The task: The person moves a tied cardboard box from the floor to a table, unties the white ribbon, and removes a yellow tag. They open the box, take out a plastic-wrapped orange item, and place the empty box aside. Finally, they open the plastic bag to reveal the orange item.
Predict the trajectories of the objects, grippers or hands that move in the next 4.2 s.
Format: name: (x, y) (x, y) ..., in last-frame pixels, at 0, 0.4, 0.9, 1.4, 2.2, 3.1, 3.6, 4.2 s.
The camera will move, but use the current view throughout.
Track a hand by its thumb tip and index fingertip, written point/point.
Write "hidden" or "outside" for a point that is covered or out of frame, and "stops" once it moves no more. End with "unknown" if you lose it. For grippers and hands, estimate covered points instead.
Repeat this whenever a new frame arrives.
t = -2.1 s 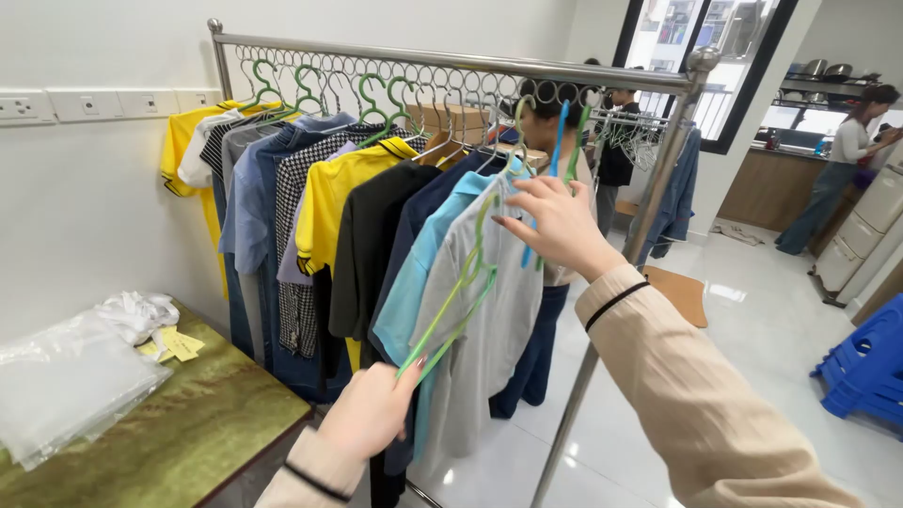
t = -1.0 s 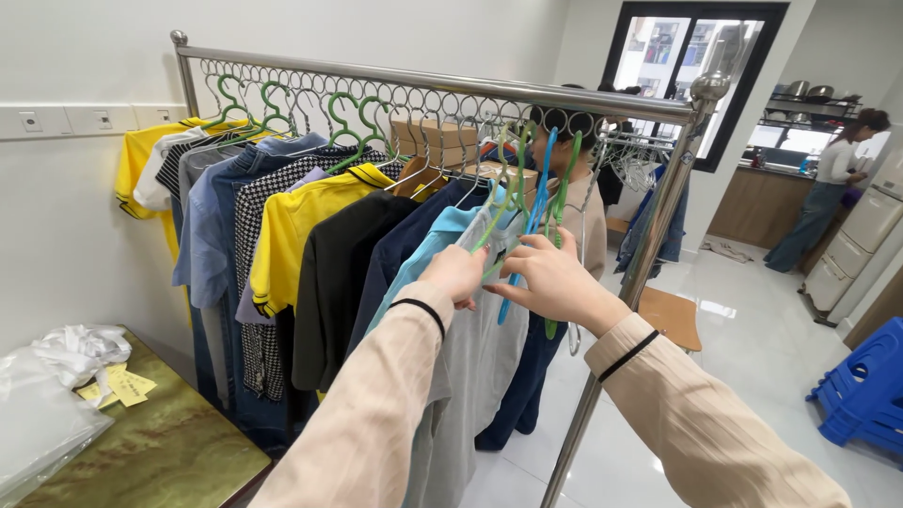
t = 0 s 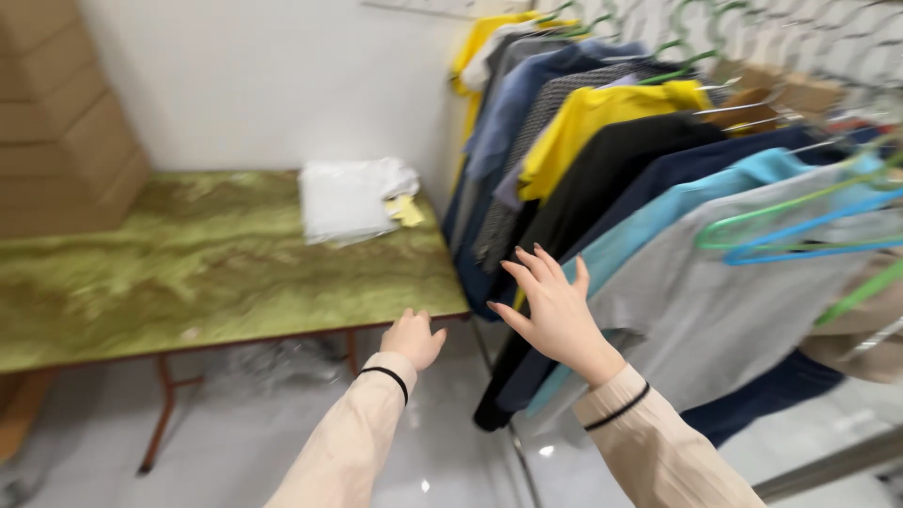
left hand: (445, 331)/(427, 325) (286, 369)/(271, 357) (47, 386)/(30, 383) outside outside outside outside outside
right hand: (494, 305)/(504, 267) (319, 355)/(333, 318) (65, 351)/(95, 320) outside outside outside outside outside

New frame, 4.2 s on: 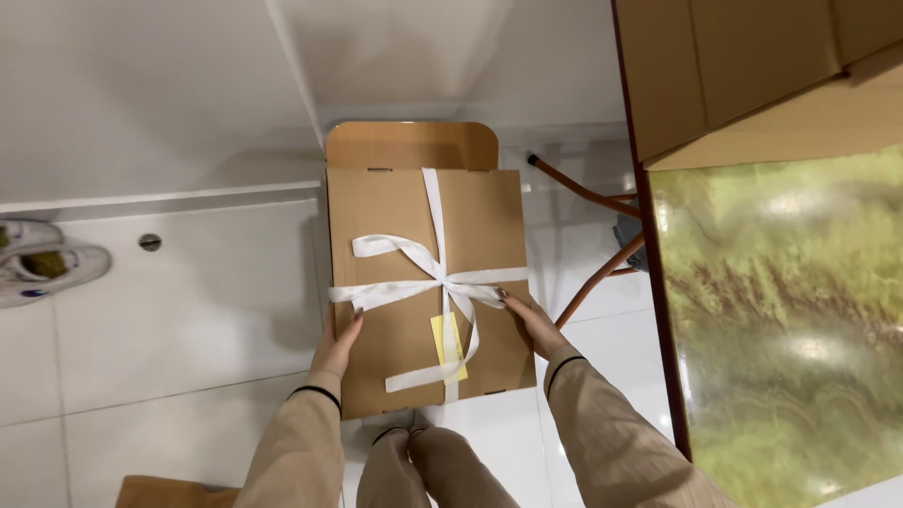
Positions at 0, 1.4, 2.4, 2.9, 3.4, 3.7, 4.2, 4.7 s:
flat cardboard box: (430, 286) outside outside outside outside stops
white ribbon: (443, 282) outside outside outside outside stops
yellow paper tag: (449, 347) outside outside outside outside outside outside outside
left hand: (370, 304)/(330, 300) outside outside outside outside outside outside outside
right hand: (487, 286)/(499, 284) outside outside outside outside outside outside outside

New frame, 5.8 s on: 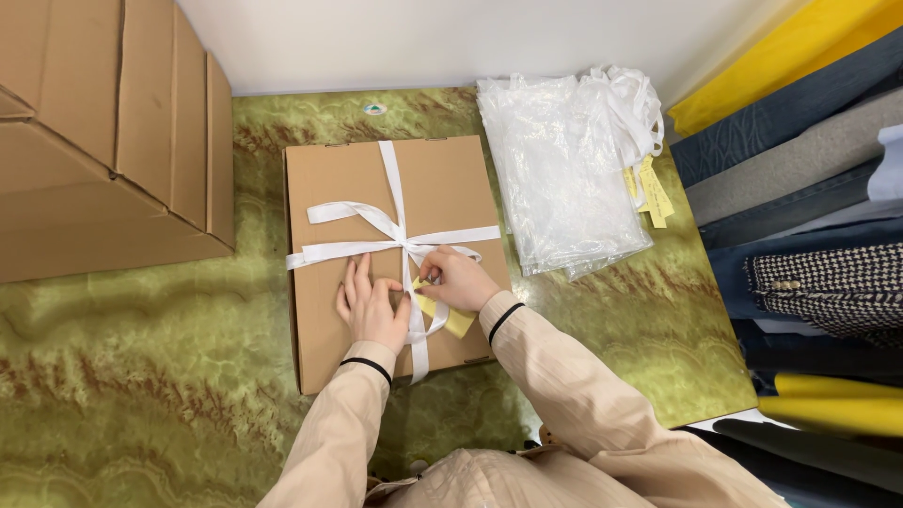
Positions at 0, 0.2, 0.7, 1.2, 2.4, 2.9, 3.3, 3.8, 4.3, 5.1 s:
yellow paper tag: (443, 308) (445, 302) (446, 301) (447, 302) (495, 283) (655, 224) (657, 192) stops
left hand: (408, 299)/(395, 294) (414, 300)/(398, 296) (425, 309)/(412, 268) (425, 315)/(413, 276) (424, 299)/(406, 259) (485, 277)/(469, 239) (490, 270)/(475, 234) (478, 270)/(464, 238) (384, 306)/(353, 276) (377, 310)/(345, 279)
right hand: (425, 293)/(425, 278) (424, 290)/(424, 274) (471, 317)/(483, 286) (456, 329)/(473, 297) (502, 299)/(508, 298) (666, 242)/(662, 248) (667, 203)/(666, 217) (648, 212)/(654, 206) (434, 293)/(461, 289) (663, 256)/(663, 256)

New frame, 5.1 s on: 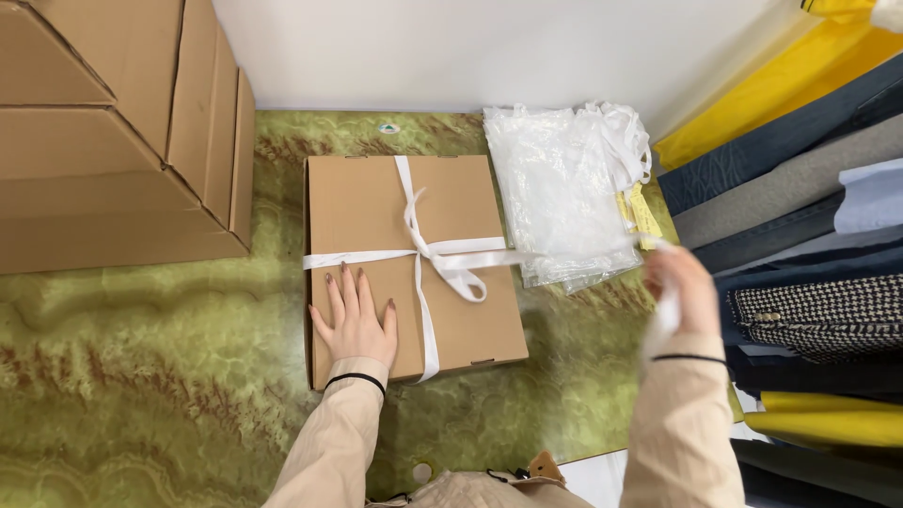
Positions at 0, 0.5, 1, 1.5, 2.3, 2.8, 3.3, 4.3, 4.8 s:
left hand: (390, 305)/(362, 274) (390, 307)/(363, 274) (389, 305)/(362, 273) (410, 267)/(401, 252) (434, 257)/(425, 245) (395, 240)/(390, 240) (309, 195)/(283, 190) (415, 260)/(407, 266) (417, 256)/(414, 256)
right hand: (655, 260)/(655, 261) (415, 257)/(431, 248) (606, 130)/(600, 133) (481, 248)/(478, 234) (432, 279)/(438, 279) (430, 281)/(436, 282) (433, 290)/(439, 291) (427, 281)/(430, 284) (428, 267)/(423, 262)

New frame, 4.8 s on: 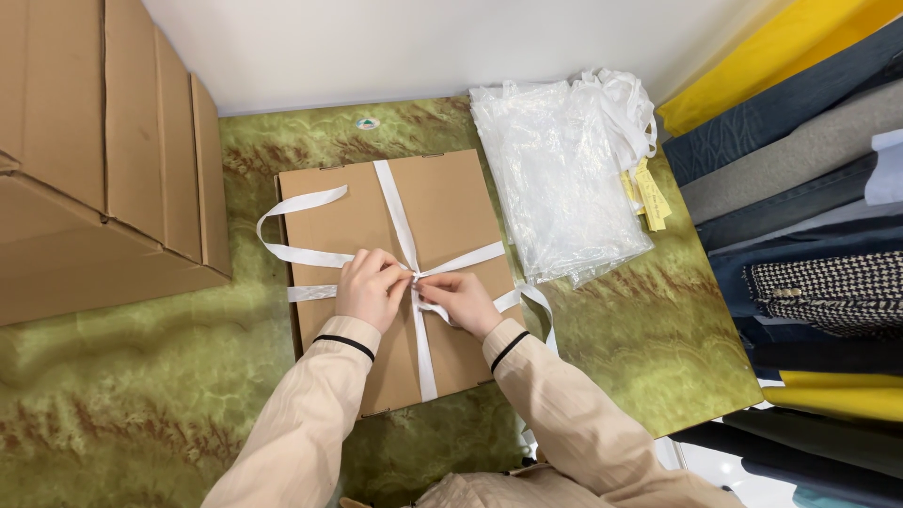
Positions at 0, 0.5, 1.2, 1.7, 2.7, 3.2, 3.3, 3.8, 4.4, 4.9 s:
flat cardboard box: (399, 279) (399, 279) (399, 279) (408, 292) (432, 334) stops
white ribbon: (413, 278) (413, 281) (417, 284) (426, 298) (451, 341) stops
left hand: (408, 279)/(405, 280) (405, 284)/(405, 274) (410, 286)/(402, 288) (419, 301)/(409, 303) (447, 347)/(450, 344) stops
right hand: (420, 291)/(415, 285) (414, 294)/(411, 289) (421, 298)/(418, 296) (431, 314)/(432, 314) (468, 352)/(462, 347) (461, 349)/(456, 340) (461, 349)/(456, 342) (459, 348)/(452, 341) stops

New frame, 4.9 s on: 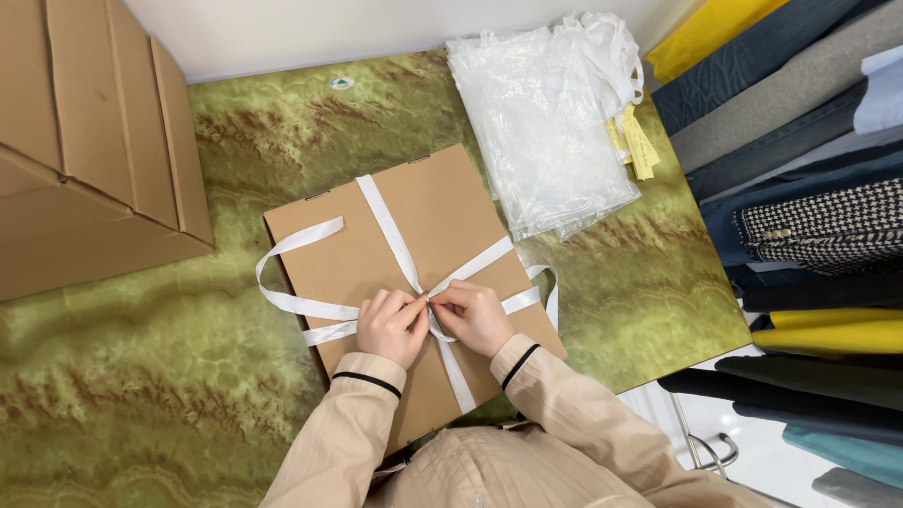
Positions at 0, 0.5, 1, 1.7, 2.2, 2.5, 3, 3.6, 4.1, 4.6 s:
white ribbon: (426, 298) (426, 298) (426, 297) (428, 297) (429, 296) (428, 296) (423, 292) (418, 278) stops
left hand: (424, 307)/(428, 303) (421, 305)/(425, 301) (422, 306)/(422, 300) (424, 304)/(423, 303) (425, 303)/(423, 304) (422, 302)/(421, 304) (402, 284)/(401, 285) (406, 275)/(405, 277) (401, 270)/(399, 270) (405, 269)/(403, 268)
right hand: (436, 307)/(430, 306) (435, 308)/(432, 308) (437, 308)/(433, 308) (437, 306)/(434, 308) (437, 307)/(434, 308) (437, 307)/(434, 308) (441, 310)/(437, 308) (429, 294)/(430, 275) (445, 285)/(442, 282) (420, 294)/(432, 267)

